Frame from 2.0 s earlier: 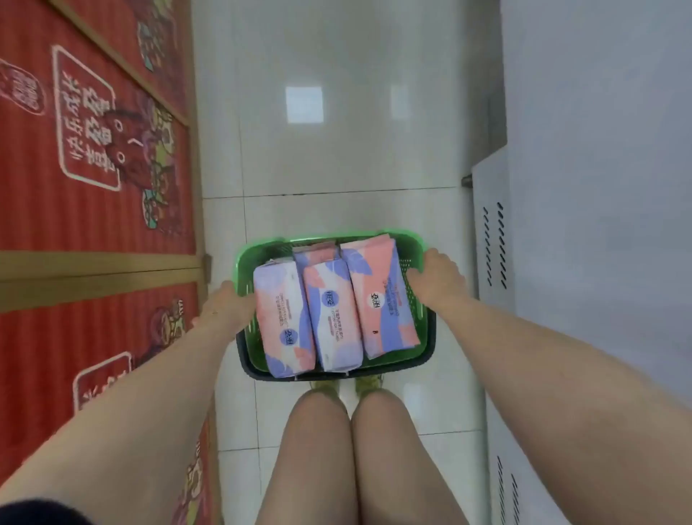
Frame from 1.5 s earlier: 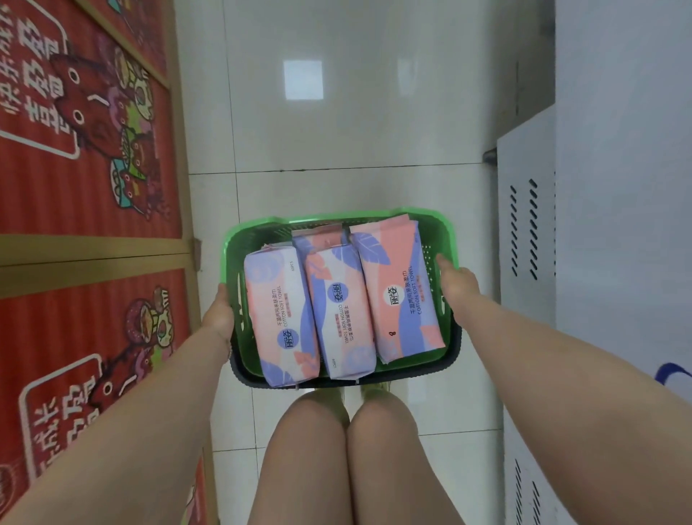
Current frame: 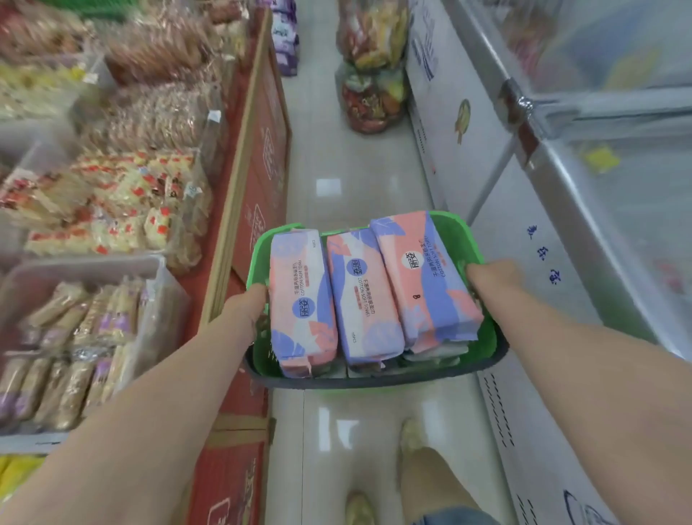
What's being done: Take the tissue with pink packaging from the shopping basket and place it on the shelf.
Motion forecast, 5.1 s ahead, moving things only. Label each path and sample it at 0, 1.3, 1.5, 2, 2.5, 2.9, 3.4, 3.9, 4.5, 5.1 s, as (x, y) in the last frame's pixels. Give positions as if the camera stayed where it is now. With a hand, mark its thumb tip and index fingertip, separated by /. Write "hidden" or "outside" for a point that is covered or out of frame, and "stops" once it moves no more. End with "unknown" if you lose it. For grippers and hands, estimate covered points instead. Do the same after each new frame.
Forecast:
green shopping basket: (374, 303) (341, 54) (337, 29) outside outside outside outside outside outside outside
pink and blue tissue pack: (302, 300) (300, 46) (300, 20) outside outside outside outside outside outside outside
pink and blue tissue pack: (364, 296) (338, 46) (334, 21) outside outside outside outside outside outside outside
pink and blue tissue pack: (425, 281) (373, 33) (366, 8) outside outside outside outside outside outside outside
left hand: (266, 293)/(269, 301) (272, 37)/(268, 52) (274, 15)/(272, 28) outside outside outside outside outside outside outside
right hand: (469, 272)/(471, 279) (400, 31)/(400, 42) (391, 8)/(392, 16) outside outside outside outside outside outside outside

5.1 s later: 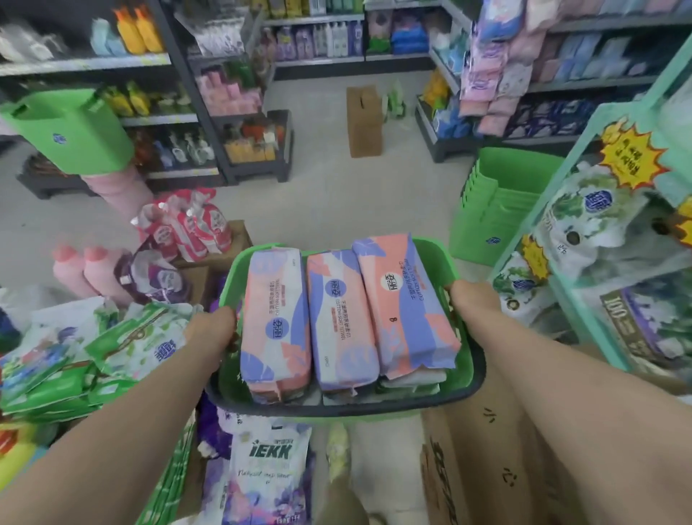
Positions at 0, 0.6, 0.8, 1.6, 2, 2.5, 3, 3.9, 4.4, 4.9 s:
green shopping basket: (346, 330) (347, 184) (356, 153) (379, 76) (387, 47) (407, 39) (422, 41) (441, 55) (448, 73) (439, 70)
pink and blue tissue pack: (276, 323) (296, 176) (310, 145) (347, 69) (358, 40) (383, 31) (401, 33) (439, 44) (453, 63) (455, 65)
pink and blue tissue pack: (342, 319) (342, 178) (351, 148) (376, 70) (384, 43) (405, 35) (421, 38) (442, 54) (448, 72) (440, 70)
pink and blue tissue pack: (404, 305) (386, 168) (393, 139) (406, 62) (411, 36) (429, 30) (445, 36) (451, 58) (450, 78) (431, 71)
left hand: (226, 316)/(228, 327) (265, 165)/(263, 181) (280, 133)/(281, 145) (326, 64)/(329, 69) (339, 33)/(341, 34) (367, 25)/(369, 29) (388, 20)/(388, 26) (438, 41)/(436, 43) (457, 64)/(452, 69) (466, 62)/(463, 68)
right hand: (452, 291)/(455, 298) (426, 160)/(433, 171) (428, 134)/(436, 146) (430, 59)/(434, 71) (435, 36)/(440, 46) (450, 31)/(454, 40) (466, 42)/(467, 53) (463, 63)/(458, 66) (457, 77)/(450, 81) (427, 76)/(420, 80)

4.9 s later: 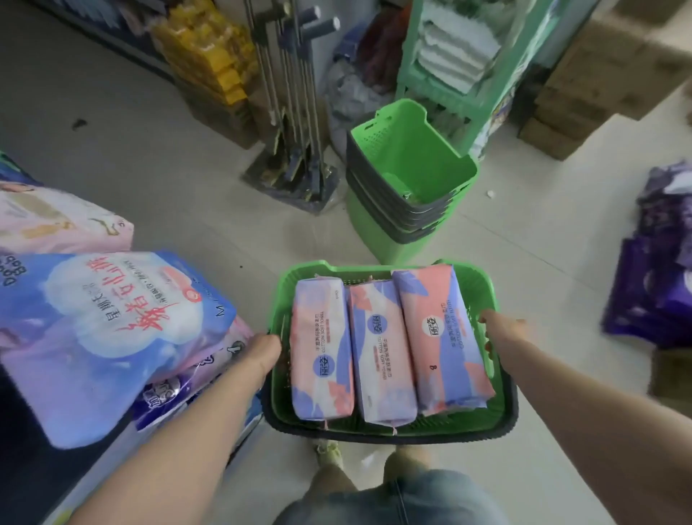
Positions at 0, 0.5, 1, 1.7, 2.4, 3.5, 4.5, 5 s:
green shopping basket: (387, 353) (416, 358) (423, 364) (394, 484) (379, 494) (375, 483) (378, 492) (378, 492)
pink and blue tissue pack: (321, 349) (353, 329) (359, 325) (333, 416) (328, 454) (341, 465) (354, 467) (355, 467)
pink and blue tissue pack: (383, 353) (413, 355) (420, 363) (383, 487) (372, 502) (372, 491) (377, 494) (377, 494)
pink and blue tissue pack: (442, 339) (479, 362) (493, 383) outside outside (408, 505) (416, 511) (416, 511)
left hand: (275, 342)/(279, 348) (302, 311)/(299, 318) (308, 296)/(300, 301) (298, 367)/(290, 368) (296, 411)/(291, 417) (332, 440)/(330, 444) (362, 462)/(351, 432) (370, 472)/(357, 438)
right hand: (478, 318)/(482, 336) (522, 355)/(521, 376) (551, 384)/(539, 408) outside outside (437, 509)/(435, 523) (399, 479)/(410, 463) (404, 478)/(412, 462)

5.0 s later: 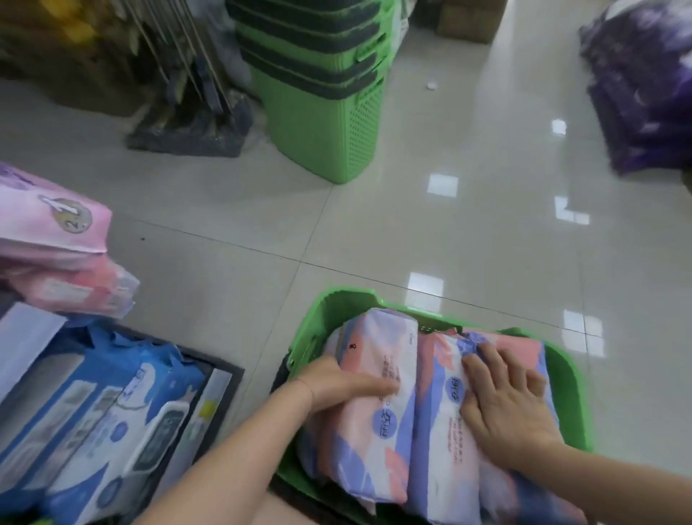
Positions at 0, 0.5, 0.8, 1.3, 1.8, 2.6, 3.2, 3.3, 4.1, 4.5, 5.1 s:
pink and blue tissue pack: (370, 404) (344, 354) (251, 337) outside hidden hidden hidden hidden hidden hidden hidden
left hand: (401, 386)/(360, 362) (371, 362)/(316, 342) (234, 381)/(180, 339) unknown
right hand: (468, 392)/(471, 362) (449, 384)/(448, 351) (413, 311)/(408, 325) unknown

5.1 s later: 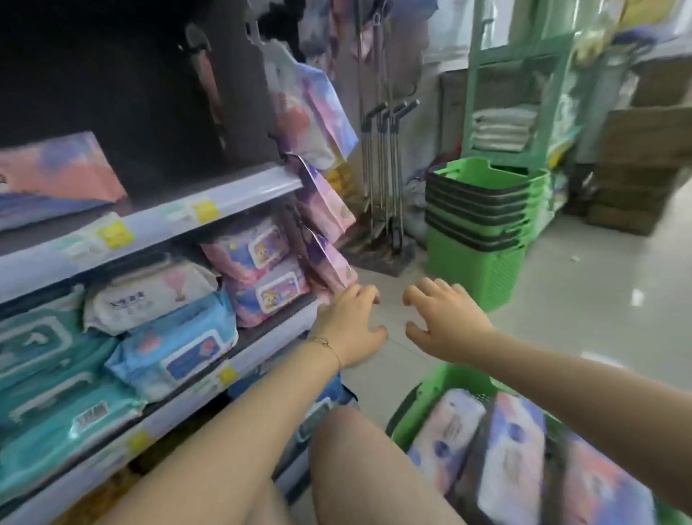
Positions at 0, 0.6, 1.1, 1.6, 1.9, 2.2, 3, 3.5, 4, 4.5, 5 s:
pink and blue tissue pack: (510, 460) (510, 460) (505, 472) (429, 338) (336, 312) (261, 292) outside (22, 189) (21, 194) stops
left hand: (385, 323)/(378, 297) (457, 427)/(453, 403) (422, 408)/(420, 385) (372, 371)/(370, 318) (328, 385)/(304, 293) (235, 335)/(200, 275) outside outside (178, 275)/(173, 266) (343, 296)/(338, 285) (420, 362)/(414, 348)
right hand: (404, 322)/(407, 301) (553, 459)/(498, 422) (521, 454)/(475, 423) (429, 343)/(413, 291) (348, 307)/(340, 272) (252, 287)/(242, 250) (40, 179)/(41, 132) (57, 222)/(69, 202) (219, 256)/(231, 246) (366, 298)/(371, 285) (436, 340)/(437, 327)

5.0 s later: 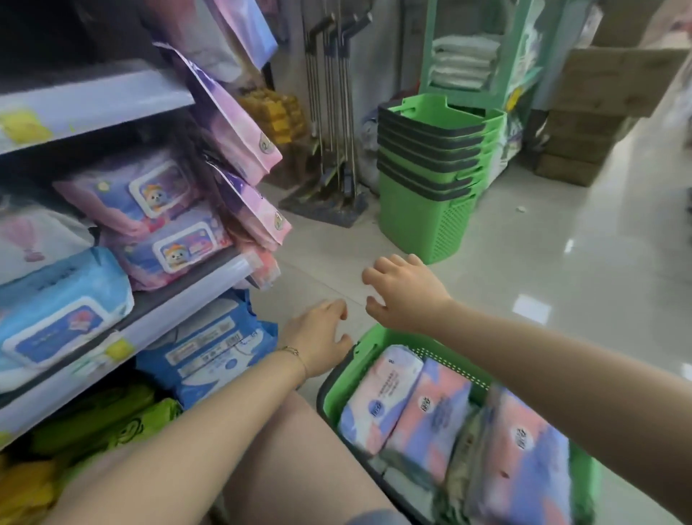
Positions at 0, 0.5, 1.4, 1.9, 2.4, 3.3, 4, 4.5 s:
pink and blue tissue pack: (524, 460) (524, 460) (516, 446) (364, 324) (181, 252) outside outside outside
left hand: (351, 325)/(346, 309) (385, 360)/(380, 340) (373, 362)/(375, 337) (332, 325)/(307, 293) (179, 302)/(114, 231) outside outside outside
right hand: (369, 300)/(372, 285) (446, 344)/(450, 330) (476, 364)/(504, 364) (395, 256)/(421, 271) (278, 183)/(307, 210) outside outside (71, 185)/(65, 152)

